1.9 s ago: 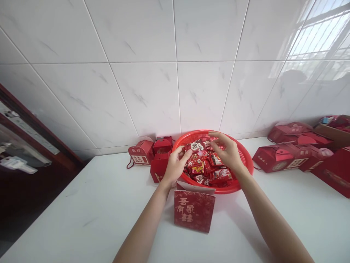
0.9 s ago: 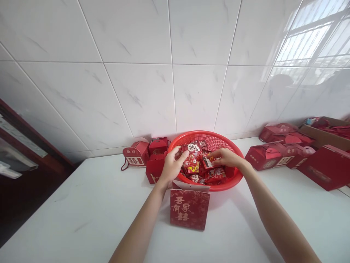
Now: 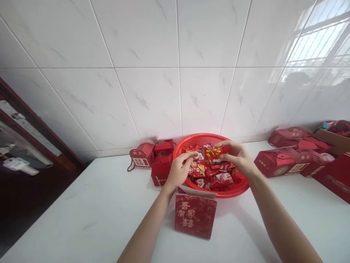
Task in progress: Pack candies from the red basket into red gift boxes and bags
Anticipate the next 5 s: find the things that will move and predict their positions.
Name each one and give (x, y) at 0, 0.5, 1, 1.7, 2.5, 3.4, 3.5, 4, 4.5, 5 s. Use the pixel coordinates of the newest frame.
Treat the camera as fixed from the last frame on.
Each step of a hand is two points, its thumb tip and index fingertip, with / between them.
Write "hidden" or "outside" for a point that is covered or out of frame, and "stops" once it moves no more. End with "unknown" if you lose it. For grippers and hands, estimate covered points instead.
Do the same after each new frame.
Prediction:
red and gold wrapped candy: (212, 153) (206, 160) (206, 158) (205, 158) (213, 147) (207, 161) (207, 161) hidden hidden hidden
left hand: (193, 156)/(199, 154) (201, 160)/(200, 162) (202, 157)/(195, 170) (200, 158)/(196, 167) (192, 156)/(195, 153) (191, 154)/(195, 152) stops
right hand: (217, 155)/(214, 148) (209, 162)/(204, 156) (211, 153)/(207, 157) (211, 155)/(208, 155) (220, 146)/(221, 148) (228, 173)/(216, 164) (229, 173)/(217, 166) (220, 159)/(217, 162) (216, 185)/(209, 185) (220, 164)/(218, 165)

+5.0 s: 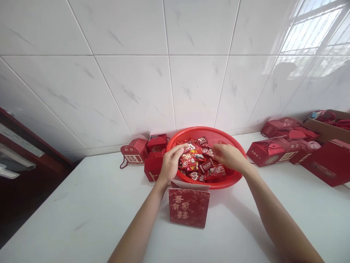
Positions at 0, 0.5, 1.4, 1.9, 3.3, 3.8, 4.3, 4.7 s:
dark red candy with white lettering: hidden hidden (205, 162) (205, 162) (202, 155) (196, 157) stops
left hand: (183, 148)/(189, 146) (184, 148)/(190, 147) (185, 148)/(190, 148) (184, 148)/(189, 147) (185, 149)/(189, 147) (191, 155)/(190, 147) stops
right hand: (215, 157)/(212, 158) (221, 178)/(209, 174) (218, 158)/(216, 160) (218, 146)/(217, 145) (203, 152)/(205, 157) (197, 154)/(201, 156) (217, 169)/(215, 172) (220, 175)/(218, 178)

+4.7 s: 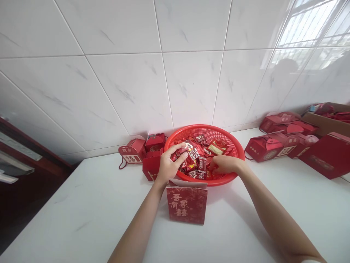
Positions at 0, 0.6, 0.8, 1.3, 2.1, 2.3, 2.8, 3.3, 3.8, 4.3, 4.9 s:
red floral paper gift bag: (186, 204) (186, 204) (186, 204) (186, 204) (186, 204) (186, 204) (186, 204) (186, 204) (186, 204) (194, 220) (194, 221)
bunch of red wrapped candies: (185, 155) (186, 155) (186, 156) (186, 155) (186, 156) (186, 155) (181, 156) (179, 157) (165, 167) (172, 185) (174, 186)
bright red wrapped candy: hidden hidden hidden hidden (213, 169) (214, 167) (196, 172) (199, 164) (194, 180) (191, 184) (193, 198)
left hand: (187, 153)/(186, 145) (187, 153)/(186, 146) (187, 153)/(186, 146) (187, 154)/(186, 146) (187, 154)/(187, 146) (188, 154)/(187, 146) (185, 153)/(184, 146) (182, 153)/(183, 146) (170, 168)/(177, 160) (181, 194)/(193, 185) (182, 195)/(193, 188)
right hand: (218, 172)/(217, 175) (215, 170)/(219, 172) (214, 166)/(219, 168) (216, 172)/(219, 174) (219, 176)/(219, 178) (214, 167)/(214, 171) (201, 174)/(192, 175) (207, 165)/(203, 166) (197, 182)/(191, 184) (197, 183)/(192, 188) (199, 196)/(196, 204)

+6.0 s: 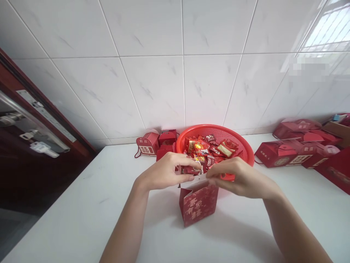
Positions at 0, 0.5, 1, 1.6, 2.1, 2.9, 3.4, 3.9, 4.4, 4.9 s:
red floral paper gift bag: (199, 201) (200, 201) (199, 202) (200, 201) (200, 201) (199, 200) (200, 204) (200, 201) (200, 202) (209, 221)
bunch of red wrapped candies: (189, 171) (191, 171) (192, 172) (191, 170) (193, 168) (210, 158) (202, 183) hidden hidden hidden
left hand: (197, 178)/(203, 171) (195, 179)/(203, 171) (192, 176)/(190, 175) (195, 178)/(191, 174) (197, 176)/(195, 164) (193, 182)/(197, 192) (198, 209)/(195, 183) (198, 209)/(198, 185) (196, 209)/(197, 187) (206, 248)/(203, 219)
right hand: (210, 178)/(208, 184) (204, 161)/(206, 165) (211, 173)/(208, 177) (208, 166)/(206, 169) (201, 164)/(204, 169) (219, 157)/(224, 158) (208, 179)/(211, 181) (216, 153)/(217, 156) (220, 173)/(208, 170) (216, 168)/(211, 167)

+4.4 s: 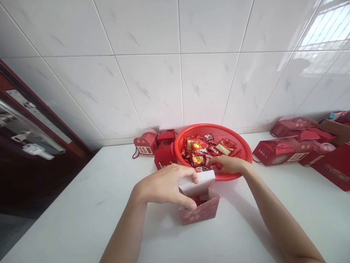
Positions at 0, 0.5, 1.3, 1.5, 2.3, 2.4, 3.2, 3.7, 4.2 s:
red floral paper gift bag: (199, 202) (208, 221) (207, 220) (207, 220) (205, 209) (205, 209) (198, 199) stops
maroon and white wrapped candy: hidden (212, 165) (210, 156) (219, 166) (200, 207) (200, 207) hidden hidden hidden
left hand: (195, 209)/(196, 186) (206, 248)/(202, 219) (202, 241)/(202, 219) (203, 245)/(201, 217) (203, 231)/(202, 207) (203, 231)/(202, 207) (192, 186)/(195, 203) (181, 184)/(201, 184) (184, 166)/(193, 149)
right hand: (219, 172)/(206, 169) (215, 168)/(210, 166) (220, 163)/(211, 156) (232, 164)/(226, 162) (206, 195)/(204, 204) (207, 194)/(207, 203) (210, 183)/(215, 185) (210, 178)/(225, 183) (212, 170)/(212, 176)

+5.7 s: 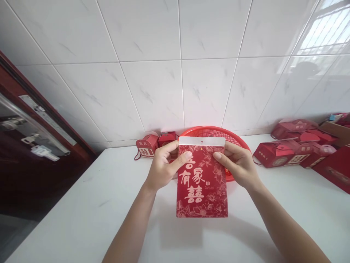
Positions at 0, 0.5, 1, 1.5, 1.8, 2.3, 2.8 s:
red floral paper gift bag: (202, 178) (201, 180) (199, 181) (201, 185) (200, 187) (203, 194) (200, 190)
left hand: (194, 153)/(190, 156) (193, 152)/(191, 153) (192, 151)/(192, 148) (190, 150)/(190, 145) (191, 153)/(189, 149) (197, 156)/(190, 156) (194, 156)/(189, 154)
right hand: (214, 153)/(232, 163) (214, 154)/(225, 164) (213, 153)/(220, 161) (214, 154)/(209, 146) (212, 158)/(209, 150) (214, 159)/(211, 156) (209, 156)/(208, 152)

